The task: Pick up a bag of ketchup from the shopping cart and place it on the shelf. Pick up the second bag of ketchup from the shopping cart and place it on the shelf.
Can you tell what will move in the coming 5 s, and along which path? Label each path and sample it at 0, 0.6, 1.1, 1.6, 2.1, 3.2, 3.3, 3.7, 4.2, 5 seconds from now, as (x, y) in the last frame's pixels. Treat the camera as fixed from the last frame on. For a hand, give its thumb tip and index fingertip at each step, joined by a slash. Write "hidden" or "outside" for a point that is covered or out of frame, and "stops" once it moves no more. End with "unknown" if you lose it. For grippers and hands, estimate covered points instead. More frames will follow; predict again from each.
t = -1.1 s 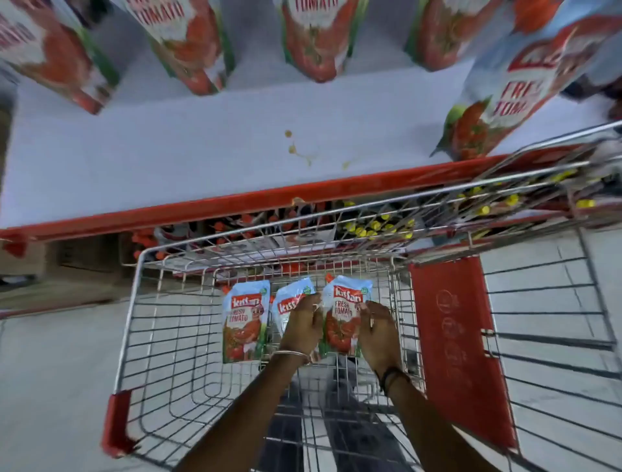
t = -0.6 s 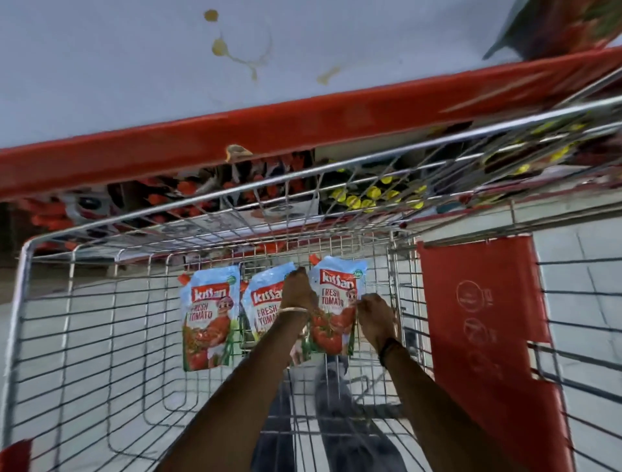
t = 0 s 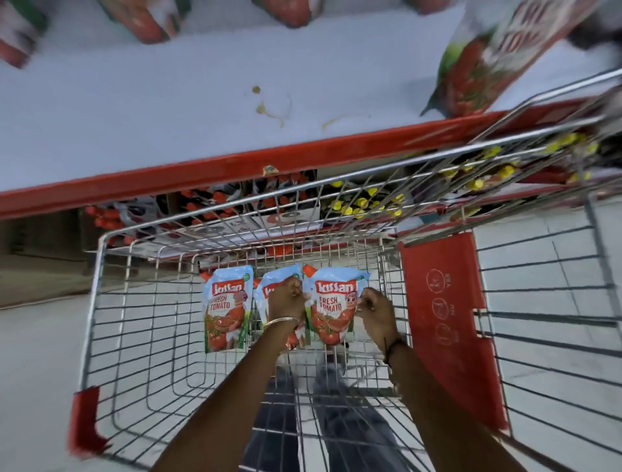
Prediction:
Kissan ketchup pouch: (335, 304) (326, 258) (319, 10) (322, 59) (336, 59) stops
Kissan ketchup pouch: (279, 306) (279, 306) (279, 306) (279, 306) (279, 306) (293, 315) (295, 315) (267, 295) (150, 152) (168, 91)
left hand: (305, 297)/(302, 301) (261, 260)/(244, 281) outside (237, 36)/(207, 30) (206, 177)/(203, 170) (279, 318)/(271, 314) (277, 322)/(269, 313) (238, 318)/(225, 308) (26, 198)/outside (44, 99)/outside
right hand: (361, 303)/(357, 306) (386, 251)/(381, 267) outside (412, 35)/(390, 48) (336, 198)/(334, 186) (299, 324)/(301, 318) (306, 326)/(307, 321) (283, 316)/(283, 306) (125, 186)/(133, 143) (124, 101)/(137, 74)

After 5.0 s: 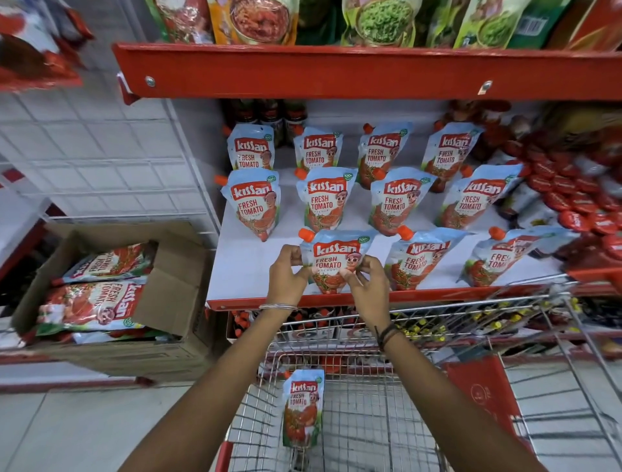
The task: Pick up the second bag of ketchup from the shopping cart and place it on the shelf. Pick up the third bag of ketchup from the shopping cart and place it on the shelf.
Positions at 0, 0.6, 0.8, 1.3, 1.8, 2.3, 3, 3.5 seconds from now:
Kissan ketchup pouch: (302, 408) (302, 408) (302, 408) (302, 403) (303, 404) (294, 367) (251, 260) (255, 264)
left hand: (315, 268)/(303, 256) (293, 358)/(288, 351) (293, 395)/(287, 397) (298, 409)/(286, 406) (301, 414)/(295, 414) (280, 385)/(273, 374) (240, 271)/(228, 263) (245, 276)/(233, 267)
right hand: (343, 271)/(353, 264) (328, 372)/(333, 363) (319, 401)/(324, 405) (307, 410)/(312, 410) (313, 408)/(319, 406) (306, 373)/(312, 365) (270, 261)/(280, 254) (270, 268)/(280, 261)

